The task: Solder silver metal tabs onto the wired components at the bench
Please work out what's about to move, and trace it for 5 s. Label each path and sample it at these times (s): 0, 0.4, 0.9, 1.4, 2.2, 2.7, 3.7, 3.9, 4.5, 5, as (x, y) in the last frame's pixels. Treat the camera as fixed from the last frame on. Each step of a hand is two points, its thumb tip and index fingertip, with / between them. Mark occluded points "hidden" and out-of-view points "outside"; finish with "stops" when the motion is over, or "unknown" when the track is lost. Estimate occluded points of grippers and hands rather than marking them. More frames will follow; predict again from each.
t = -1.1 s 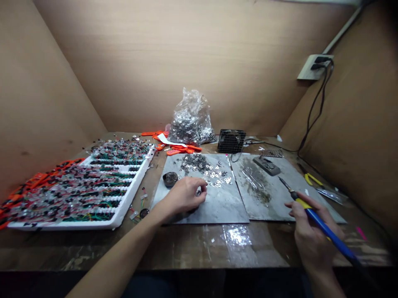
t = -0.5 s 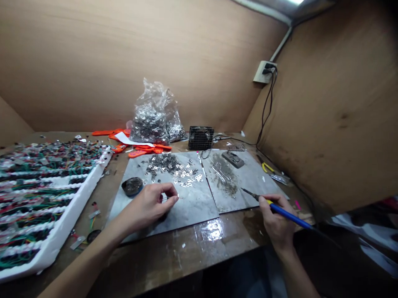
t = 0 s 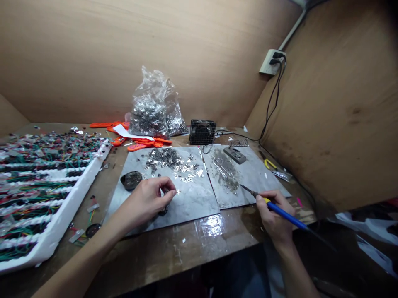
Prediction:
blue and yellow soldering iron: (280, 211) (272, 217) (249, 217) (228, 217) (225, 214) (227, 212) (219, 215) (218, 215) (219, 216) (228, 213)
wired component with black disc: (163, 207) (164, 202) (163, 215) (163, 220) (163, 219) (161, 213) hidden hidden hidden (163, 215)
left hand: (174, 191)/(173, 196) (170, 198)/(173, 200) (171, 196)/(174, 199) (173, 197)/(175, 199) (174, 197)/(174, 200) (164, 192)/(165, 195) (175, 198)/(174, 201) (175, 198)/(174, 202) (175, 198)/(174, 201) (172, 192)/(174, 193)
right hand: (259, 195)/(260, 197) (253, 199)/(256, 198) (227, 200)/(232, 195) (209, 204)/(211, 199) (207, 204)/(208, 198) (209, 203)/(212, 196) (201, 208)/(203, 203) (201, 208)/(202, 204) (204, 207)/(205, 204) (211, 202)/(214, 198)

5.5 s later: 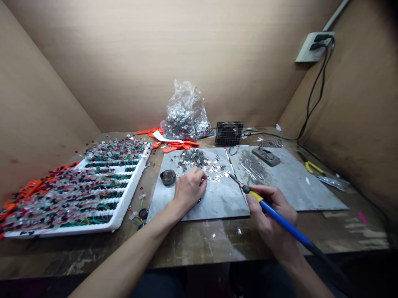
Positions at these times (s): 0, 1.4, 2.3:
blue and yellow soldering iron: (272, 212) (250, 208) (260, 207)
right hand: (247, 195)/(251, 191) (229, 197)/(230, 193) (238, 192)/(242, 187)

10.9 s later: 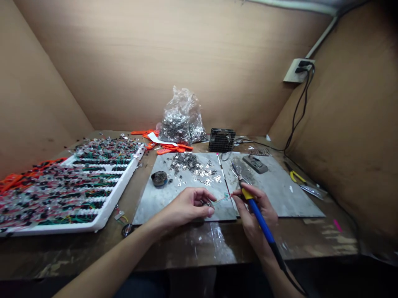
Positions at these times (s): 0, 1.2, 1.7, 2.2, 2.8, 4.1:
blue and yellow soldering iron: (257, 212) (240, 226) (246, 214) (251, 211) (246, 216) (263, 219)
wired component with black disc: (208, 201) (215, 204) (213, 208) (210, 206) (211, 209) (200, 184)
left hand: (217, 214)/(216, 204) (223, 196)/(222, 197) (222, 209)/(224, 218) (223, 207)/(221, 213) (221, 211)/(224, 214) (205, 188)/(207, 187)
right hand: (235, 197)/(243, 185) (219, 210)/(221, 197) (224, 204)/(229, 188) (225, 201)/(231, 190) (222, 203)/(227, 193) (242, 199)/(246, 189)

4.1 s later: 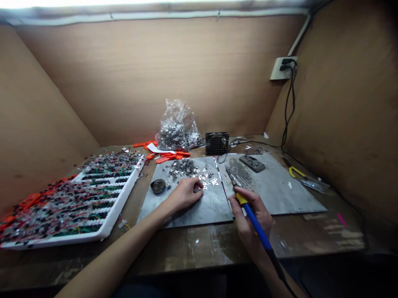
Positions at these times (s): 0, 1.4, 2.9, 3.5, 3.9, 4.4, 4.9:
blue and yellow soldering iron: (252, 218) (252, 216) (227, 215) (230, 223) (231, 221) (291, 212) (279, 208)
wired component with black disc: (197, 188) hidden (186, 219) (171, 208) (160, 201) (148, 192) (151, 198)
left hand: (201, 192)/(203, 190) (196, 189)/(198, 193) (201, 203)/(199, 207) (153, 184)/(154, 187) (154, 184)/(157, 181) (155, 180)/(152, 188) (168, 184)/(164, 192)
right hand: (232, 200)/(236, 190) (232, 198)/(237, 190) (204, 205)/(210, 193) (211, 211)/(218, 196) (212, 209)/(219, 197) (268, 194)/(275, 191) (257, 192)/(264, 196)

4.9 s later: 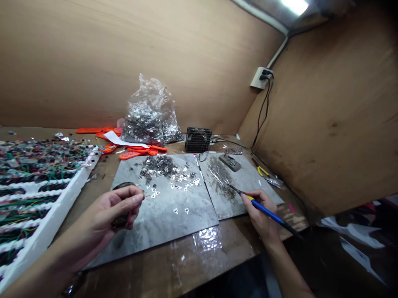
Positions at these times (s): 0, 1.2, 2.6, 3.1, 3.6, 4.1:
blue and yellow soldering iron: (262, 209) (227, 259) (223, 258) (228, 257) (223, 256) (219, 256)
wired component with black disc: (120, 220) (164, 218) (163, 218) (164, 219) stops
left hand: (150, 195)/(141, 205) (170, 217)/(171, 219) stops
right hand: (243, 194)/(246, 196) (205, 239)/(209, 242) (201, 241)/(204, 242) (207, 236)/(211, 240) (201, 239)/(205, 240) (197, 241)/(201, 240)

